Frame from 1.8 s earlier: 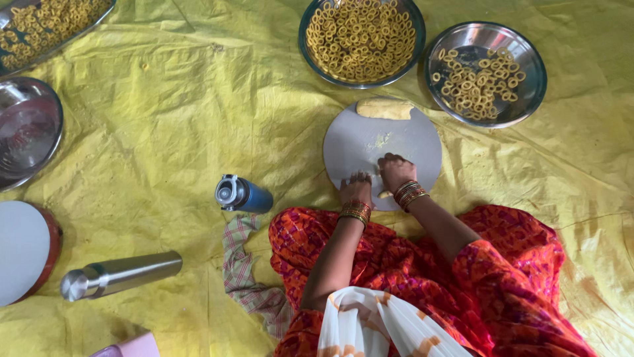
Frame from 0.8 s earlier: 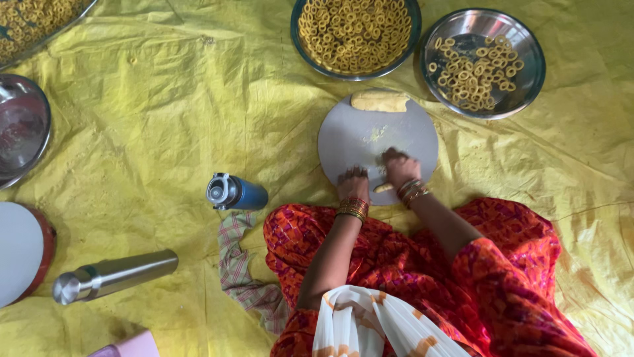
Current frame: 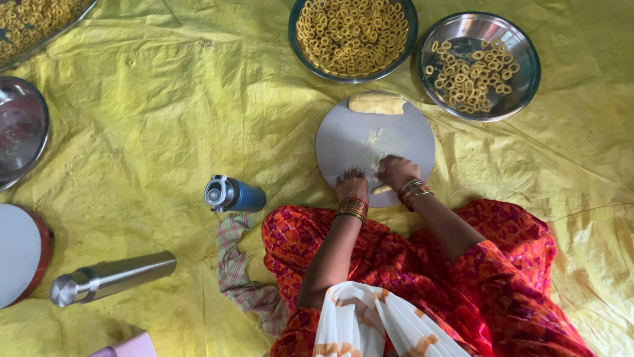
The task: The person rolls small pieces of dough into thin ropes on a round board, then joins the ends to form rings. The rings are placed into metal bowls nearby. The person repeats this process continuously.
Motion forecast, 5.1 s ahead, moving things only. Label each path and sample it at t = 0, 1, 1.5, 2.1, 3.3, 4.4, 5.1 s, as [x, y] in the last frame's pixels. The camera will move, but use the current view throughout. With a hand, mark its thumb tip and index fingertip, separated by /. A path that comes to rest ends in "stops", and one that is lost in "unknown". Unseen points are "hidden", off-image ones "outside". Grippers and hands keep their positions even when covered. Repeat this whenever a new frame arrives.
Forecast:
small dough piece / thin dough rope: [382, 189] [382, 181] [382, 177] hidden [392, 155] [391, 140] [387, 153]
left hand: [367, 203]/[361, 170] [363, 205]/[358, 173] [352, 200]/[337, 160] stops
right hand: [380, 174]/[382, 169] [367, 156]/[386, 130] [361, 189]/[379, 161] [357, 195]/[370, 166] [358, 157]/[379, 128] [374, 133]/[403, 112] [369, 158]/[397, 136]

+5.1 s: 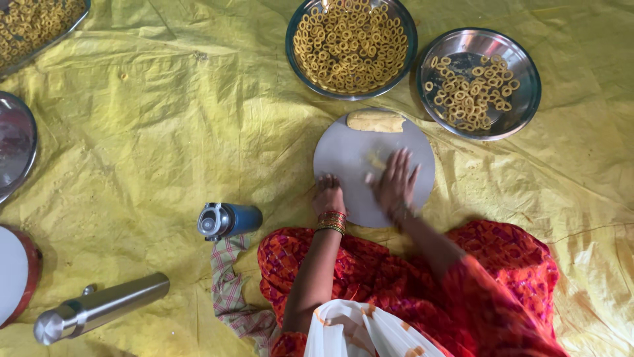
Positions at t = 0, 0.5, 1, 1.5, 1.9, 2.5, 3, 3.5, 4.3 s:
small dough piece / thin dough rope: [387, 169] [393, 164] [391, 165] [372, 195] [388, 181] [378, 189] [380, 173] [387, 170] [376, 191]
left hand: [348, 213]/[332, 173] [347, 215]/[331, 175] [347, 215]/[332, 176] [339, 210]/[331, 182] [325, 212]/[332, 191] [327, 210]/[333, 186] [330, 201]/[329, 193] [330, 211]/[327, 189] [326, 210]/[325, 184]
right hand: [368, 173]/[397, 151] [384, 156]/[417, 138] [381, 159]/[413, 137] [359, 222]/[377, 190] [349, 169]/[375, 144] [335, 201]/[353, 170] [349, 176]/[375, 148] [356, 168]/[387, 145] [358, 225]/[378, 193]

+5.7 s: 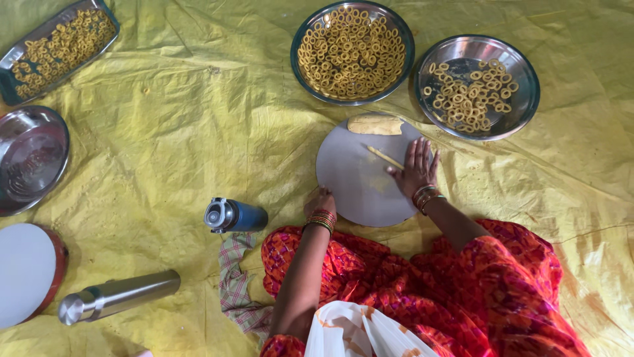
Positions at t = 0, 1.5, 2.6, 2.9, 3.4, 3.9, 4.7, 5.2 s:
small dough piece / thin dough rope: [392, 162] [377, 175] [380, 182] [381, 179] [381, 181] [380, 186] [379, 160] [378, 176]
left hand: [329, 207]/[326, 187] [332, 201]/[330, 189] [330, 194]/[331, 184] [332, 202]/[332, 189] [332, 199]/[333, 191] [335, 209]/[333, 187] [344, 214]/[328, 191] [339, 200]/[329, 184]
right hand: [387, 163]/[414, 137] [385, 190]/[399, 165] [396, 194]/[407, 175] [338, 205]/[345, 169] [345, 204]/[348, 176] [344, 220]/[349, 188] [344, 170]/[362, 142] [350, 186]/[365, 156]

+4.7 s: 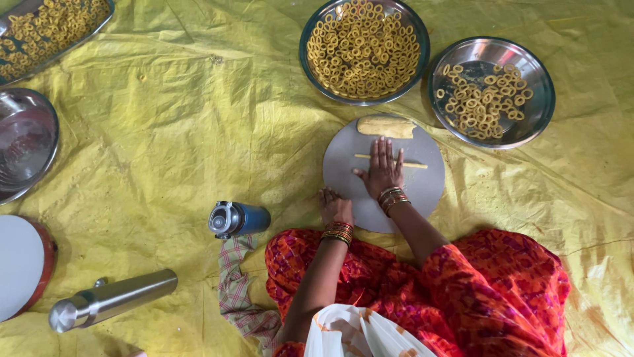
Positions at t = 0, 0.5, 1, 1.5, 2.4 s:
small dough piece / thin dough rope: [391, 162] [389, 179] [386, 182] [386, 189] [389, 172]
left hand: [350, 216]/[335, 190] [346, 200]/[336, 183] [348, 209]/[334, 185] [349, 209]/[333, 183] [348, 220]/[332, 188]
right hand: [354, 170]/[375, 142] [359, 188]/[377, 156] [357, 201]/[372, 166] [358, 220]/[373, 183] [367, 185]/[390, 155]

